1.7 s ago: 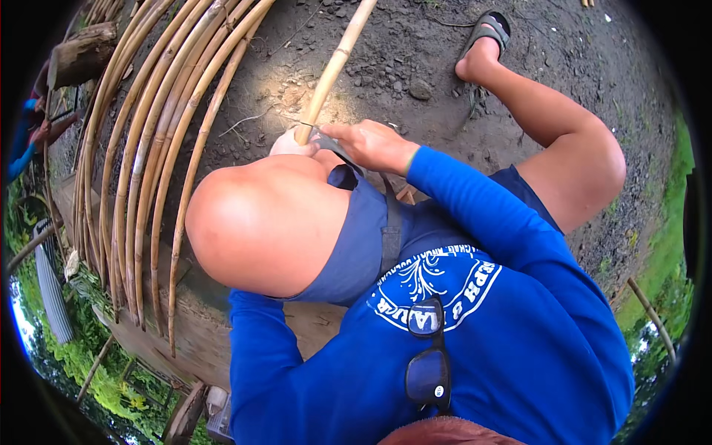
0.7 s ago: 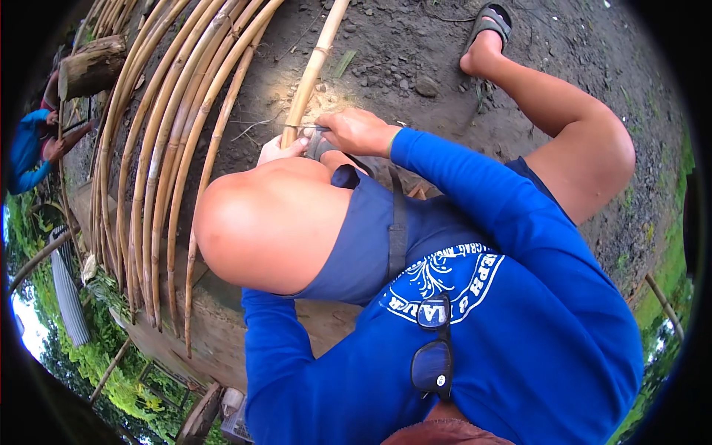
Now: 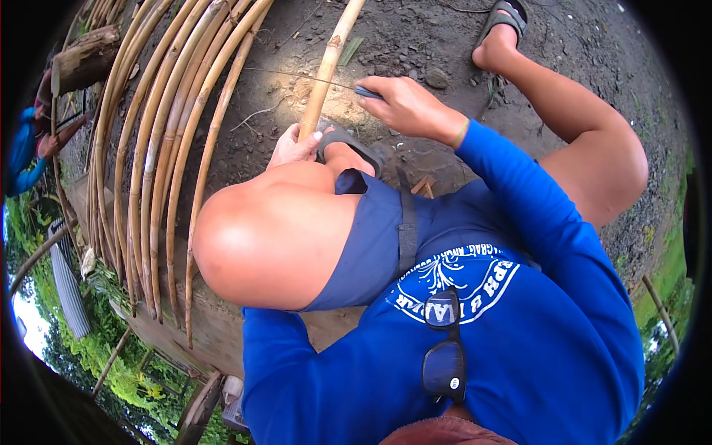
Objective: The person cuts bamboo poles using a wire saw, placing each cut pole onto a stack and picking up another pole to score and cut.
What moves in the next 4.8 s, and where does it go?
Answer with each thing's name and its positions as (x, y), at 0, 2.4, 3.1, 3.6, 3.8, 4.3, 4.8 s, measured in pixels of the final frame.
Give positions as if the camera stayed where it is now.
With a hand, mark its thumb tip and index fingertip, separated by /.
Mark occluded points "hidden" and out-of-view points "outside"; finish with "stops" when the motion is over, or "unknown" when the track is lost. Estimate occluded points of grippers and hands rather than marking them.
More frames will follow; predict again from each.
thin saw blade with dark handle: (332, 82) (516, 58) (499, 53) (500, 37) (498, 42) (437, 18) (429, 35)
yellow bamboo pole: (332, 53) outside outside outside outside outside hidden
left hand: (317, 132)/(314, 132) (244, 111)/(259, 103) (293, 82)/(310, 83) (315, 71)/(293, 57) (305, 78)/(296, 66) (306, 136)/(281, 124) unknown
right hand: (360, 101)/(357, 86) (523, 74)/(520, 55) (504, 63)/(499, 48) (505, 50)/(501, 32) (501, 50)/(501, 37) (497, 54)/(495, 40) (484, 74)/(475, 48)

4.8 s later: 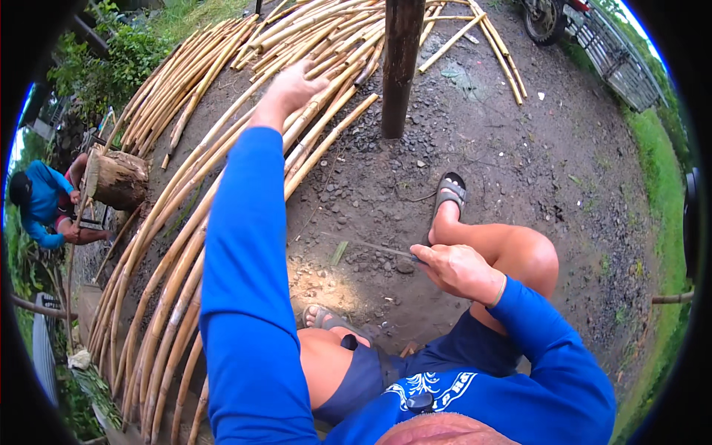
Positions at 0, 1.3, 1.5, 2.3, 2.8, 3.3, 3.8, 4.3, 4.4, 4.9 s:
thin saw blade with dark handle: (387, 250) (371, 260) (383, 257) (378, 280) (353, 286) (322, 317) (316, 312) hidden hidden hidden
long pale mottled bamboo pole: (187, 234) (208, 259) (244, 243) (307, 283) (298, 307) (306, 271) (317, 251) (314, 276) (307, 286) (302, 291)
left hand: (319, 89)/(298, 68) (192, 308)/(177, 304) (213, 318)/(198, 316) (294, 347)/(285, 350) (312, 344)/(308, 349) (296, 331)/(295, 335) (290, 315)/(288, 322) (303, 319)/(304, 328) (304, 320)/(306, 329) (300, 303)/(306, 314)
right hand: (424, 268)/(416, 251) (417, 273)/(406, 257) (427, 274)/(419, 257) (413, 294)/(398, 274) (363, 297)/(356, 282) (345, 325)/(336, 318) (332, 326)/(327, 319) (350, 302)/(342, 300) (350, 304)/(343, 301) (342, 319)/(338, 309)

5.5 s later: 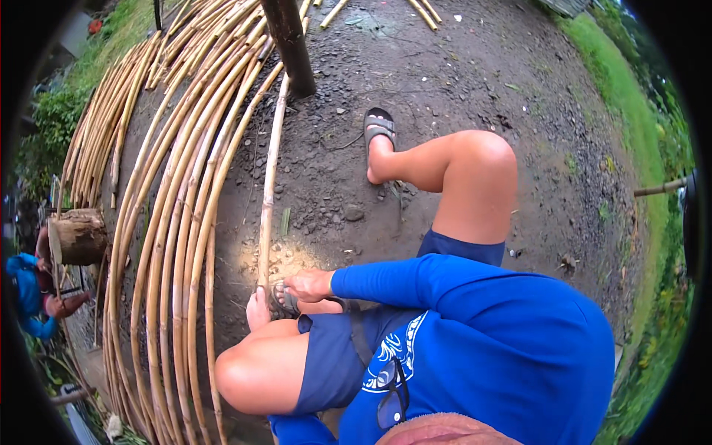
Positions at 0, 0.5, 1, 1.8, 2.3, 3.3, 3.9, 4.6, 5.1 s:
thin saw blade with dark handle: (278, 283) (275, 282) (261, 281) (259, 280) (262, 280) (260, 281) (280, 281) (296, 280) (298, 284)
long pale mottled bamboo pole: (267, 211) (266, 234) (268, 238) (267, 238) (269, 235) (266, 237) (282, 238) stops
left hand: (258, 287)/(268, 300) (275, 285)/(268, 289) (277, 292)/(272, 296) (276, 293)/(274, 295) (277, 293)/(276, 294) (271, 292)/(267, 296) (290, 292)/(284, 293) (292, 295)/(291, 293) (290, 293)/(292, 290)
right hand: (288, 290)/(292, 288) (299, 283)/(286, 274) (291, 285)/(276, 280) (292, 283)/(278, 277) (291, 284)/(275, 279) (283, 286)/(268, 283) (311, 287)/(292, 281) (331, 288)/(308, 279) (338, 289)/(318, 280)

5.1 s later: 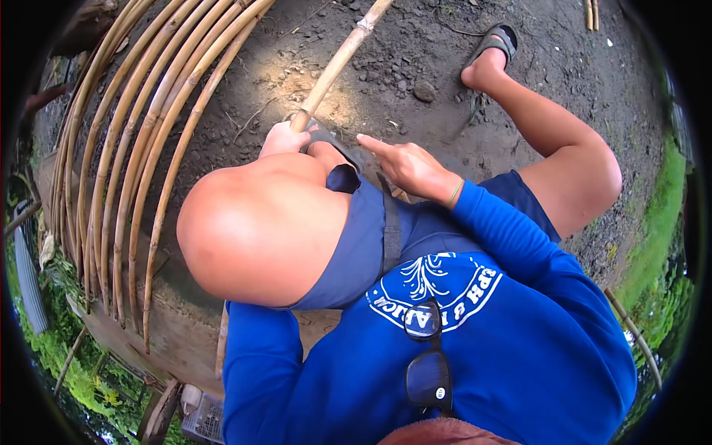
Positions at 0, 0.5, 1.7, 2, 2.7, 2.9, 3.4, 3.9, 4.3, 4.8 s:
thin saw blade with dark handle: (332, 128) (329, 123) (303, 107) (315, 117) (306, 101) (333, 125) (333, 124) (317, 112) (324, 106) (325, 118)
left hand: (309, 133)/(312, 131) (309, 135)/(312, 134) (311, 133)/(302, 137) (297, 136)/(289, 133) (298, 139)/(301, 133) (305, 144)/(309, 141) (307, 143)/(310, 141) (306, 144)/(309, 143) (304, 138)/(309, 137) (320, 145)/(319, 139)
right hand: (376, 160)/(356, 137) (372, 153)/(351, 129) (329, 129)/(310, 108) (353, 149)/(331, 123) (333, 133)/(313, 111) (377, 148)/(354, 125) (380, 152)/(358, 130) (368, 143)/(343, 119) (372, 142)/(352, 120) (370, 154)/(350, 125)

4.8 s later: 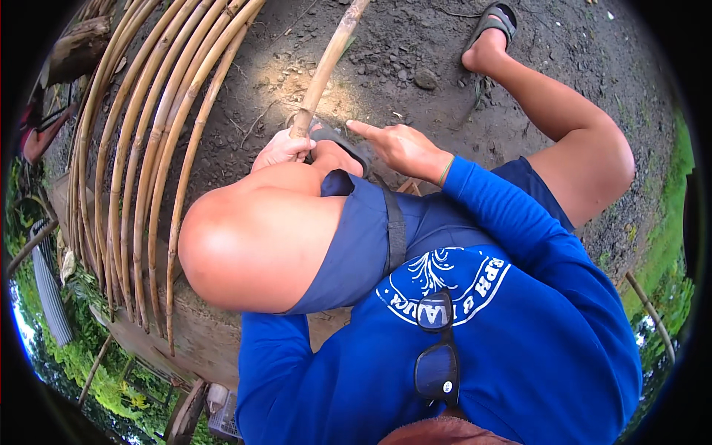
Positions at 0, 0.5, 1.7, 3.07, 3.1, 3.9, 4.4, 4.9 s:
thin saw blade with dark handle: (323, 117) (308, 109) (317, 115) (309, 111) (302, 105) (294, 105) (298, 101) (318, 120)
left hand: (322, 145)/(321, 138) (302, 129)/(291, 127) (302, 136)/(299, 133) (305, 137)/(317, 132) (304, 138)/(316, 133) (303, 133)/(292, 125) (303, 128)/(299, 121) (308, 140)/(313, 128)
right hand: (371, 149)/(348, 122) (350, 136)/(327, 112) (364, 142)/(342, 124) (359, 142)/(341, 124) (346, 136)/(329, 118) (327, 120)/(306, 105) (329, 118)/(310, 104) (356, 140)/(335, 122)

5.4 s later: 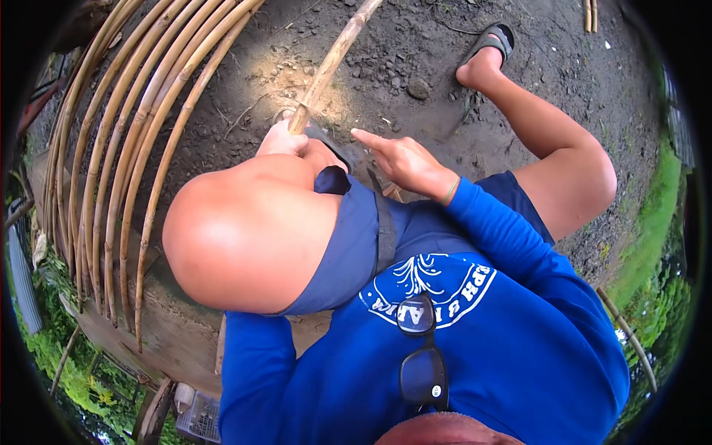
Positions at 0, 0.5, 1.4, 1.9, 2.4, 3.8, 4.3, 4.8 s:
thin saw blade with dark handle: (326, 120) (324, 119) (309, 109) (304, 109) (315, 119) (327, 125) (315, 114) (307, 112)
left hand: (307, 139)/(314, 128) (306, 145)/(314, 134) (309, 150)/(317, 139) (306, 161)/(315, 150) (301, 172)/(310, 162) (302, 171)/(311, 162) (304, 177)/(313, 169) (304, 176)/(312, 169)
right hand: (373, 149)/(351, 128) (373, 149)/(352, 128) (349, 136)/(331, 119) (346, 132)/(329, 117) (366, 145)/(346, 128) (379, 150)/(360, 132) (358, 137)/(339, 119) (349, 136)/(331, 121)

